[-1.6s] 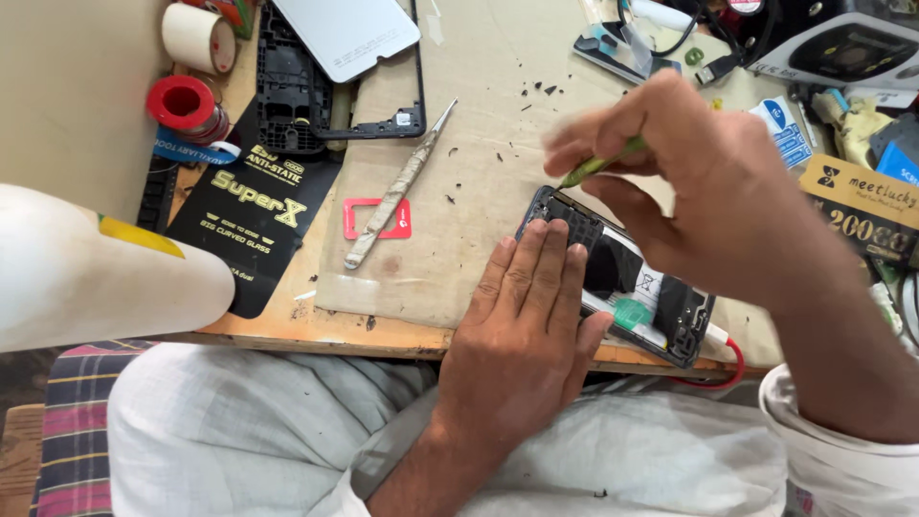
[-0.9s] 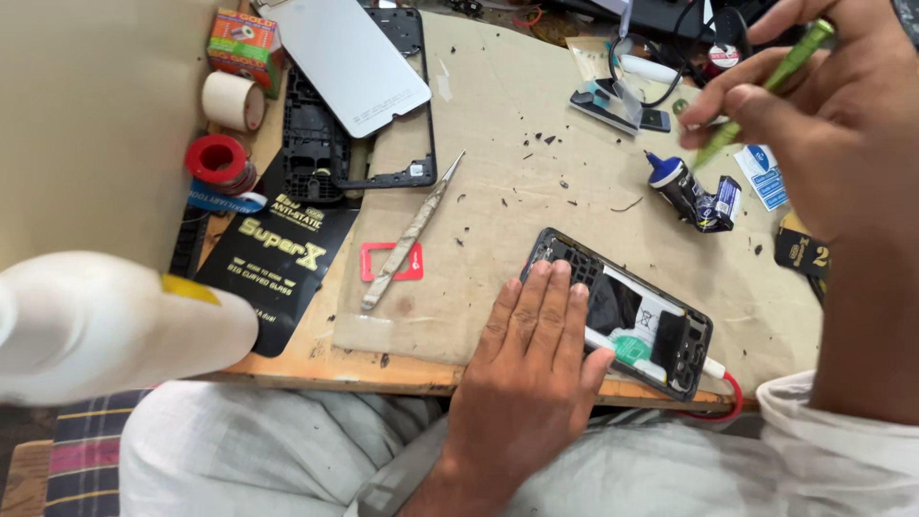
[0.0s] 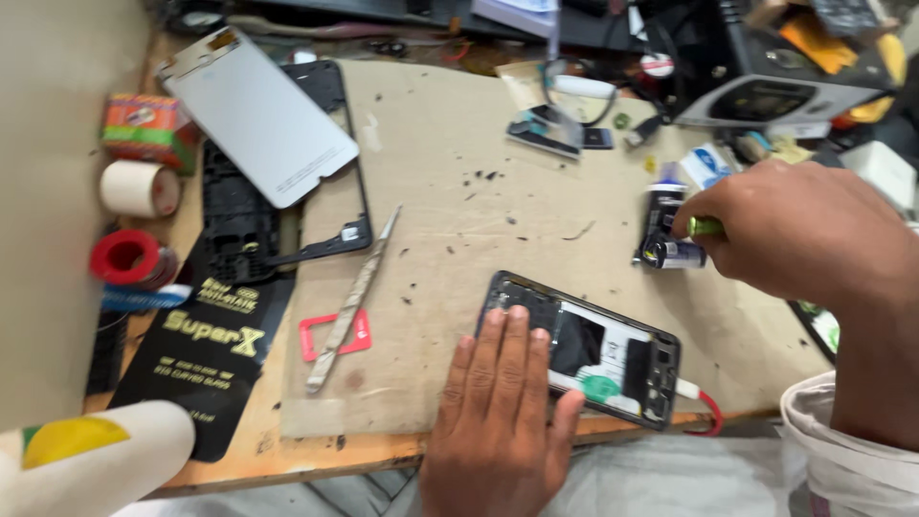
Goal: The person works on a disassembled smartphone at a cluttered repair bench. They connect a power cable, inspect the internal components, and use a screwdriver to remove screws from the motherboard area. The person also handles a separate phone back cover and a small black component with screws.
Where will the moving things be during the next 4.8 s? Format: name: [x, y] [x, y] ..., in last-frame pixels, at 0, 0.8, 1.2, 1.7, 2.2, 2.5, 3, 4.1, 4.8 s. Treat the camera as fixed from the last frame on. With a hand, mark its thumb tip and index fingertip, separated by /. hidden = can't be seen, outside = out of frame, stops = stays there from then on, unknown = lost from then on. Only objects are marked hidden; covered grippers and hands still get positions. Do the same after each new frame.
green precision screwdriver: [704, 227] [736, 346] [474, 244] [810, 441] outside outside outside hidden [495, 151]
curved black magnet covered with screws: hidden hidden hidden hidden hidden hidden hidden [846, 493] [390, 234]
opened smartphone with exposed battery: [580, 349] [582, 342] [579, 354] [569, 337] hidden hidden hidden [562, 335] [562, 335]
left hand: [573, 393]/[534, 331] [564, 361]/[525, 304] [574, 361]/[532, 305] [539, 360]/[509, 307] [608, 427]/[609, 383] [705, 481]/[701, 439] [650, 390]/[644, 360] outside/[660, 436] [385, 270]/[363, 234]
right hand: [718, 247]/[691, 232] [683, 374]/[697, 352] [450, 284]/[431, 242] [768, 449]/[767, 423] outside outside outside [836, 457]/[825, 424] [433, 196]/[413, 175]

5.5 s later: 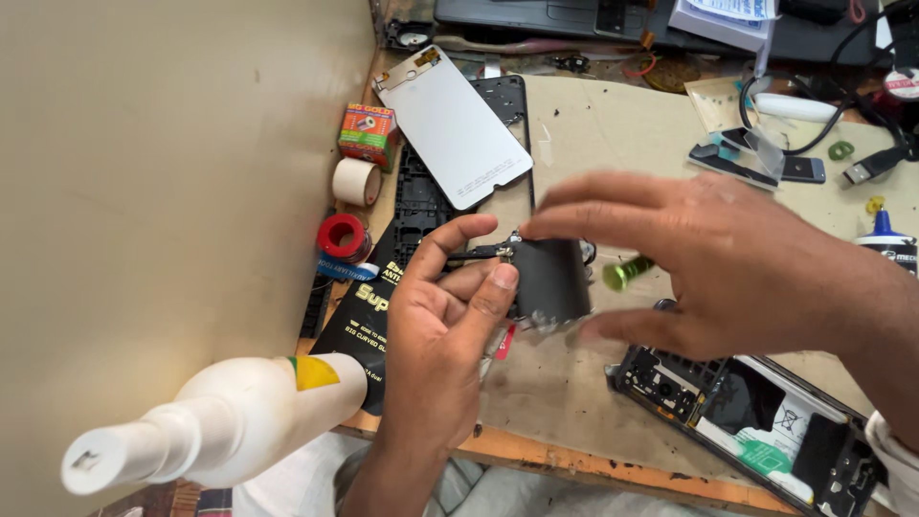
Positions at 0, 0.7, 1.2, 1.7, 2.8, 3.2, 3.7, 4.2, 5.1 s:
green precision screwdriver: [627, 271] [673, 242] [686, 279] [654, 259] [818, 177] [756, 209] [709, 210] [729, 195] [688, 223]
curved black magnet covered with screws: [546, 281] [575, 282] [571, 278] [576, 279] [571, 328] [556, 331] stops
left hand: [507, 270]/[496, 223] [553, 316]/[555, 265] [541, 318]/[535, 261] [548, 322]/[542, 262] [521, 393]/[557, 329] [607, 446]/[615, 423] outside outside outside
right hand: [589, 338]/[533, 221] [626, 311]/[571, 240] [629, 317]/[619, 269] [622, 296]/[652, 293] [786, 213]/[802, 191] [742, 229]/[742, 209] [712, 229]/[716, 208] [704, 217]/[711, 200] [715, 244]/[716, 234]

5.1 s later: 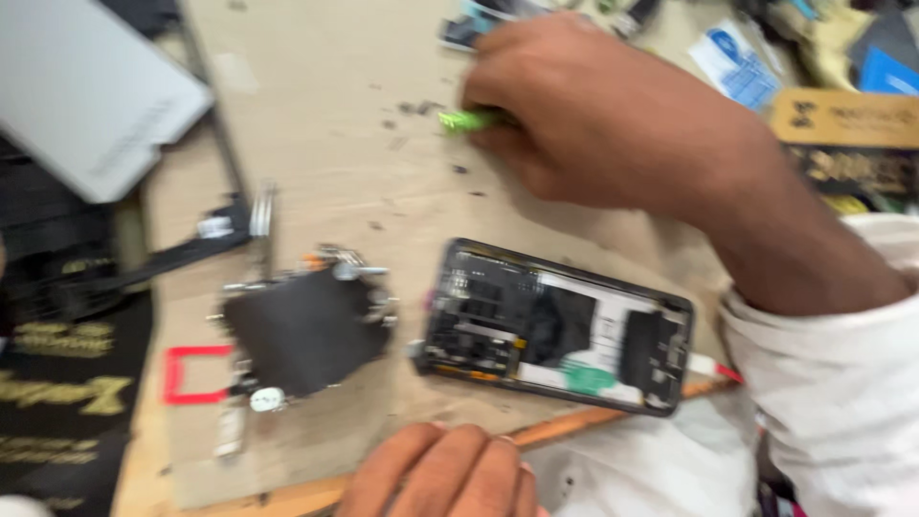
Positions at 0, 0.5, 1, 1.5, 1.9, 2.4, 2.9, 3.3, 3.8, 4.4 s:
green precision screwdriver: [468, 122] [781, 318] [736, 371] [772, 354] [829, 348] [756, 372] [759, 371] [770, 404] [821, 392] [817, 347]
opened smartphone with exposed battery: [557, 327] [550, 312] [550, 292] [552, 294] [549, 305] [536, 305] [540, 306] [552, 306] [556, 300] [555, 293]
left hand: [532, 473]/[512, 470] [611, 398]/[627, 349] [635, 378]/[629, 343] [644, 389]/[641, 348] [627, 386]/[642, 358] [605, 381]/[627, 362] [613, 382]/[634, 362] [614, 386]/[634, 351] [618, 394]/[633, 343] [607, 393]/[627, 344]
right hand: [501, 140]/[501, 128] [728, 316]/[723, 305] [702, 372]/[696, 346] [736, 366]/[747, 327] [860, 367]/[830, 356] [763, 380]/[825, 348] [766, 373]/[838, 330] [760, 398]/[760, 360] [729, 368]/[784, 370] [734, 361]/[788, 359]

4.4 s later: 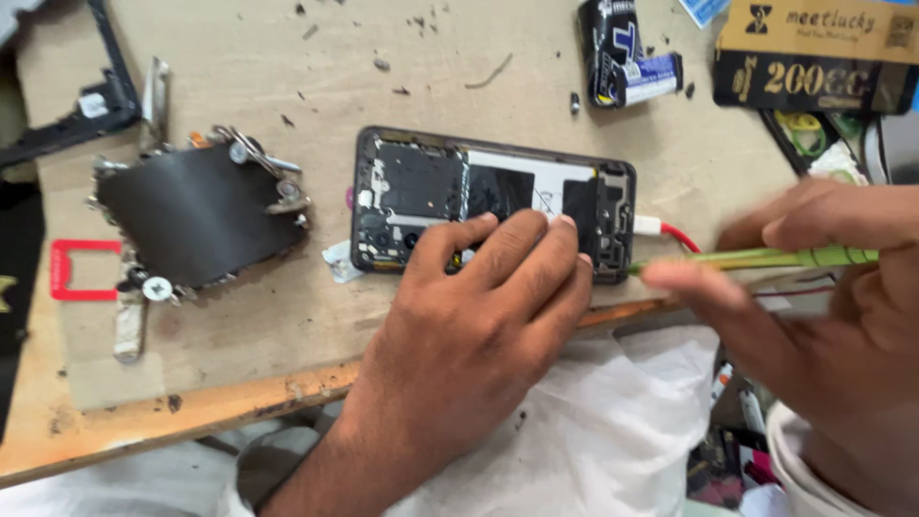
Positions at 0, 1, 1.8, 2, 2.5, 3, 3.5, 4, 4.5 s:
green precision screwdriver: [761, 260] [693, 288] [500, 11] [558, 97] [690, 293] [695, 314] [691, 288] [663, 275] [693, 271]
left hand: [548, 312]/[569, 261] [553, 307]/[571, 260] [565, 310]/[572, 275] [561, 321]/[571, 275] [561, 311]/[577, 265] [566, 305]/[581, 270] [567, 303]/[579, 268] [574, 294]/[579, 266] [569, 289]/[576, 260]
right hand: [681, 281]/[732, 274] [687, 294]/[722, 314] [480, 44]/[471, 27] [440, 26]/[448, 11] [662, 290]/[664, 271] [669, 309]/[658, 274] [652, 294]/[650, 270] [648, 302]/[639, 273] [643, 283]/[639, 263]

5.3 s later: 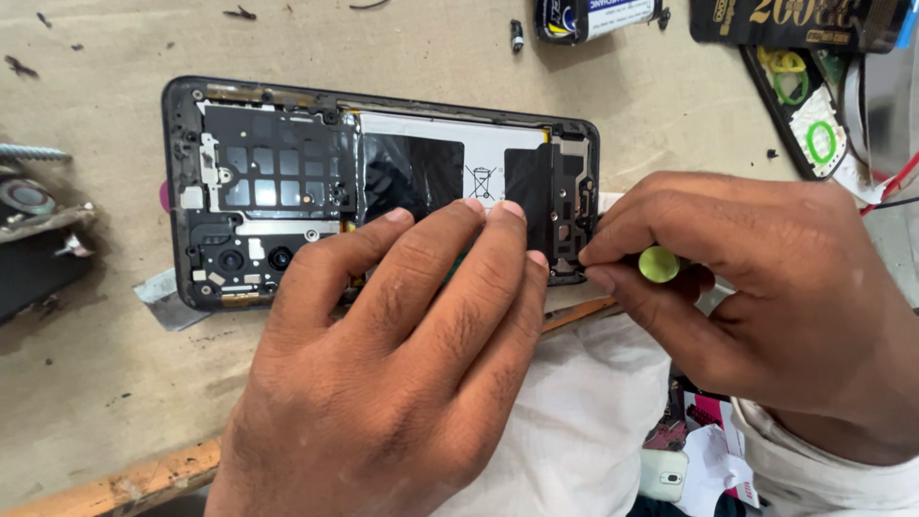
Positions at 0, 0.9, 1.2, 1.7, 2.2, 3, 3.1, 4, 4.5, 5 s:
green precision screwdriver: [659, 264] [818, 185] [782, 260] [745, 271] [745, 285] [748, 268] [691, 291] [660, 269] outside outside
opened smartphone with exposed battery: [382, 194] [380, 204] [375, 210] [373, 210] [375, 210] [395, 201] [401, 197] [417, 181] [424, 181] [450, 187]
left hand: [517, 294]/[531, 263] [526, 314]/[553, 268] [515, 317]/[549, 270] [522, 317]/[549, 270] [522, 316]/[549, 268] [504, 333]/[541, 260] [501, 330]/[538, 257] [500, 325]/[537, 247] [518, 317]/[541, 247] [553, 292]/[538, 260]
right hand: [606, 278]/[604, 258] [847, 202]/[822, 172] [799, 234]/[761, 208] [702, 280]/[743, 192] [684, 286]/[808, 200] [647, 281]/[751, 272] [634, 275]/[709, 267] [660, 282]/[710, 279] [647, 42]/outside outside

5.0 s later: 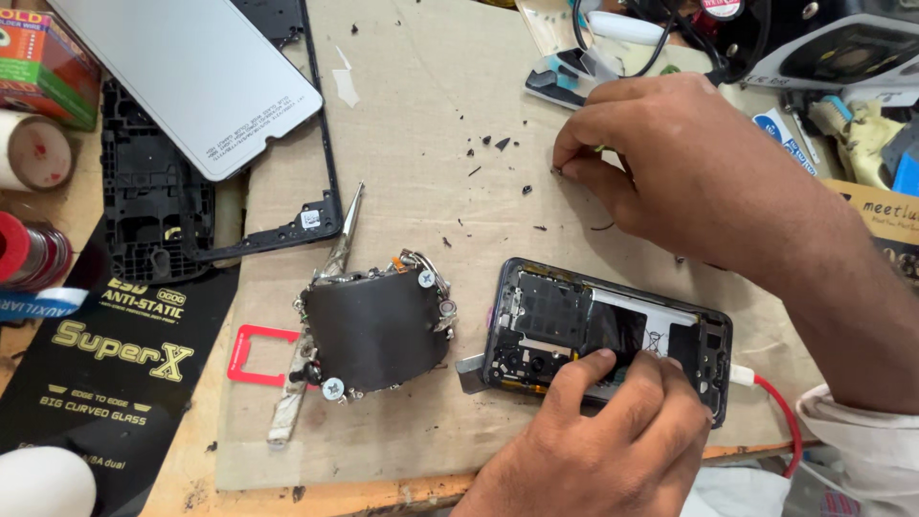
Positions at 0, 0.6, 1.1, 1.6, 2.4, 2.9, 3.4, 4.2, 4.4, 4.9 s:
green precision screwdriver: [603, 148] hidden hidden [779, 256] [644, 159] [635, 141] [622, 174] [823, 340] [764, 352] [767, 352]
opened smartphone with exposed battery: [607, 339] [603, 339] [596, 342] [588, 339] [594, 363] [595, 363] [596, 364] [586, 378] stops
left hand: [687, 440]/[674, 411] [685, 443]/[673, 412] [659, 445]/[674, 407] [632, 454]/[667, 404] [666, 453]/[661, 416] [661, 458]/[661, 418] [668, 463]/[667, 420] [658, 456]/[680, 424] [660, 459]/[686, 429] [681, 461]/[683, 430]
right hand: [582, 176]/[573, 162] [574, 178]/[563, 165] [571, 177]/[577, 167] [704, 272]/[698, 258] [601, 183]/[594, 165] [592, 151]/[582, 131] [580, 190]/[567, 174] [734, 325]/[735, 316] [714, 344]/[718, 329] [708, 345]/[713, 330]

